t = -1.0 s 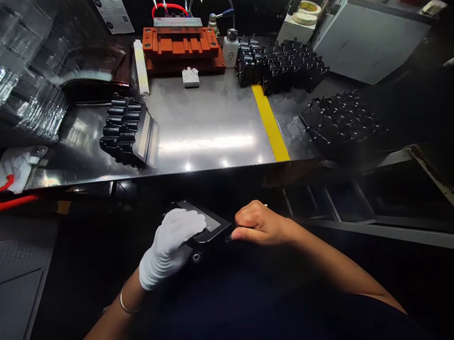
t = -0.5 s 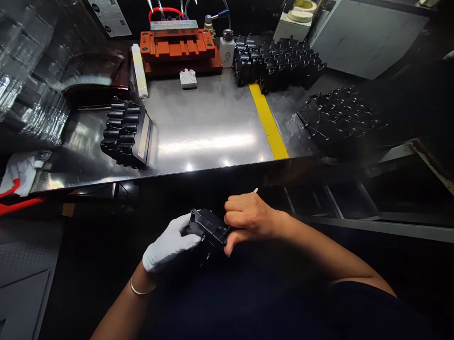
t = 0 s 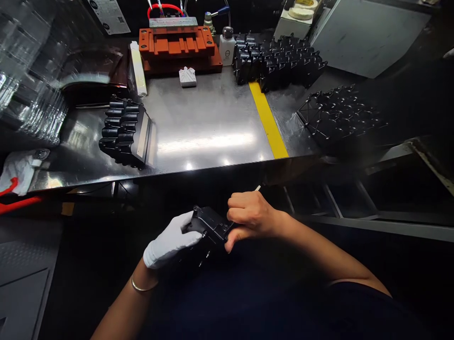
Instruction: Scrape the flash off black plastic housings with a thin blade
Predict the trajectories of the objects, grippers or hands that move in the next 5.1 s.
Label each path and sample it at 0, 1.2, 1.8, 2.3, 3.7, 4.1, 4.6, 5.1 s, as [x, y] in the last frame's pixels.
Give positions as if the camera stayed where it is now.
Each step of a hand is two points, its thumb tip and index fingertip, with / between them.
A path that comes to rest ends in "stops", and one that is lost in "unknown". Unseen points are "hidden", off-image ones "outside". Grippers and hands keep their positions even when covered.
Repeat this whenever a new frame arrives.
black plastic housing: [209, 230] [197, 203] [191, 213] [195, 214] [192, 212] [194, 213] [199, 220] [206, 202]
thin scraping blade: [243, 208] [233, 204] [218, 202] [221, 207] [229, 220] [230, 228] [238, 222] [256, 198]
left hand: [205, 234]/[207, 225] [193, 208]/[192, 197] [194, 210]/[199, 204] [195, 212]/[201, 206] [198, 217]/[202, 213] [201, 220]/[205, 215] [196, 214]/[205, 216] unknown
right hand: [224, 255]/[240, 223] [218, 204]/[219, 205] [218, 204]/[212, 200] [223, 209]/[226, 210] [218, 236]/[230, 226] [221, 246]/[239, 233] [227, 229]/[237, 226] [231, 208]/[230, 191]

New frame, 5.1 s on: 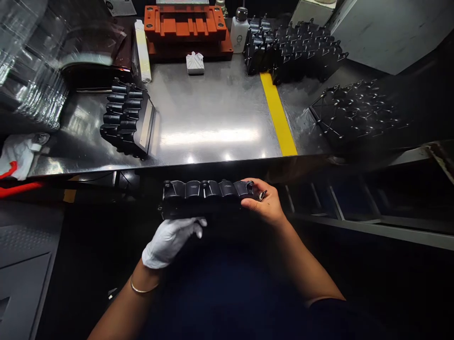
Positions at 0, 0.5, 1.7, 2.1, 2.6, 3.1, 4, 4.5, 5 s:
black plastic housing: [209, 197] [198, 204] [200, 211] [204, 216] [214, 221] [190, 202] [194, 204] [193, 204] [189, 203]
thin scraping blade: [262, 195] [240, 201] [232, 206] [250, 193] [251, 218] [223, 198] [227, 204] [228, 203] [227, 198]
right hand: [236, 205]/[235, 187] [225, 200]/[223, 205] [229, 212]/[234, 213] [226, 208]/[241, 208] [241, 229]/[253, 235] [221, 199]/[220, 207] [226, 207]/[219, 207] [226, 205]/[220, 206] [222, 201]/[215, 200]

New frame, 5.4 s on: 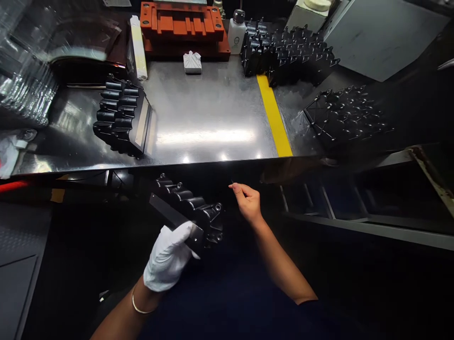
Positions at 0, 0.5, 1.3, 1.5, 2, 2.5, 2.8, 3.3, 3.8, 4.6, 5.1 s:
black plastic housing: [187, 212] [193, 204] [173, 201] [168, 201] [173, 202] [172, 200] [182, 203] [197, 209] [187, 202] [200, 225] [205, 237]
thin scraping blade: [233, 186] [226, 200] [226, 209] [224, 209] [245, 194] [246, 206] [253, 210] [257, 203] [255, 213] [225, 196] [224, 221]
left hand: [194, 218]/[190, 226] [199, 211]/[197, 213] [199, 209]/[198, 212] [200, 214]/[196, 213] [197, 213]/[195, 212] [200, 209]/[200, 208] [204, 212]/[205, 217] [211, 214]/[215, 213] [195, 206]/[201, 207] [197, 204]/[197, 211] [207, 212]/[206, 220]
right hand: [232, 184]/[225, 188] [225, 205]/[218, 206] [226, 209]/[220, 218] [224, 210]/[222, 222] [230, 194]/[226, 185] [223, 204]/[225, 211] [227, 229]/[238, 233] [229, 223]/[239, 224] [233, 242]/[244, 238] [225, 202]/[216, 197] [225, 222]/[211, 211]

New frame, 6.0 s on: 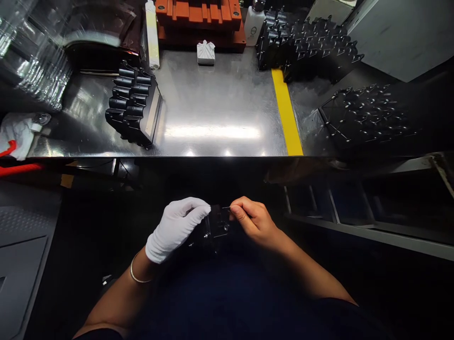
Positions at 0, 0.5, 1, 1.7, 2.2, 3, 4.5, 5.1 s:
black plastic housing: [212, 228] [213, 234] [212, 230] [215, 233] [214, 226] [213, 216] [215, 218] [216, 212]
thin scraping blade: [231, 208] [228, 216] [228, 219] [239, 227] [242, 217] [234, 215] [233, 217] [243, 214]
left hand: [209, 206]/[209, 214] [212, 209]/[211, 217] [210, 205]/[207, 213] [214, 210]/[211, 218] [211, 203]/[209, 211] [208, 190]/[207, 202] [211, 192]/[208, 201] [204, 184]/[202, 194]
right hand: [232, 207]/[229, 215] [228, 216]/[228, 227] [232, 216]/[229, 228] [231, 246]/[238, 237] [222, 233]/[244, 229] [232, 219]/[239, 227] [233, 220]/[244, 235] [218, 237]/[235, 227]

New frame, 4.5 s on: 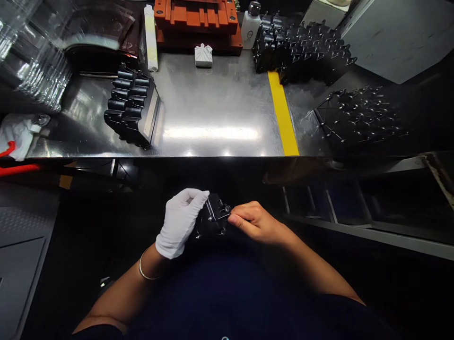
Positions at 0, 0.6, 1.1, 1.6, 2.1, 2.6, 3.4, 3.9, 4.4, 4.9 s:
black plastic housing: [212, 216] [213, 210] [193, 121] [158, 107] stops
black plastic housing: [336, 120] [336, 120] [336, 120] [336, 120] [278, 133] [214, 176] stops
thin scraping blade: [230, 215] [240, 212] [211, 112] [271, 105] [306, 149] [257, 153] [252, 148] [255, 161] [255, 164] [256, 165]
left hand: [209, 191]/[206, 200] [202, 183]/[200, 194] [180, 175]/[180, 168] [183, 183]/[185, 179] [237, 180]/[231, 173] [210, 177]/[203, 165] [205, 180]/[203, 166] stops
right hand: [230, 219]/[241, 233] [215, 235]/[231, 226] [191, 121]/[200, 108] [256, 103]/[255, 99] [289, 146]/[292, 149] [240, 143]/[239, 147] [231, 142]/[236, 149] [230, 160]/[237, 166] stops

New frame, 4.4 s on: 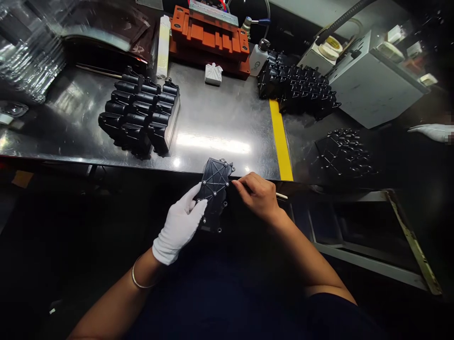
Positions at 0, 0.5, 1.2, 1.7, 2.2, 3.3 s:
black plastic housing: [214, 195] [213, 195] [213, 194] [210, 212] [197, 218] [170, 202]
thin scraping blade: [258, 189] [258, 190] [257, 194] [259, 188] [247, 219] [239, 222]
left hand: [208, 201]/[201, 184] [207, 200]/[201, 184] [208, 200]/[202, 184] [204, 217]/[205, 197] [180, 219]/[187, 206] [191, 206]/[183, 194]
right hand: [234, 183]/[237, 189] [236, 183]/[238, 189] [236, 186]/[238, 193] [239, 187]/[240, 186] [236, 209]/[233, 212] [226, 207]/[222, 212]

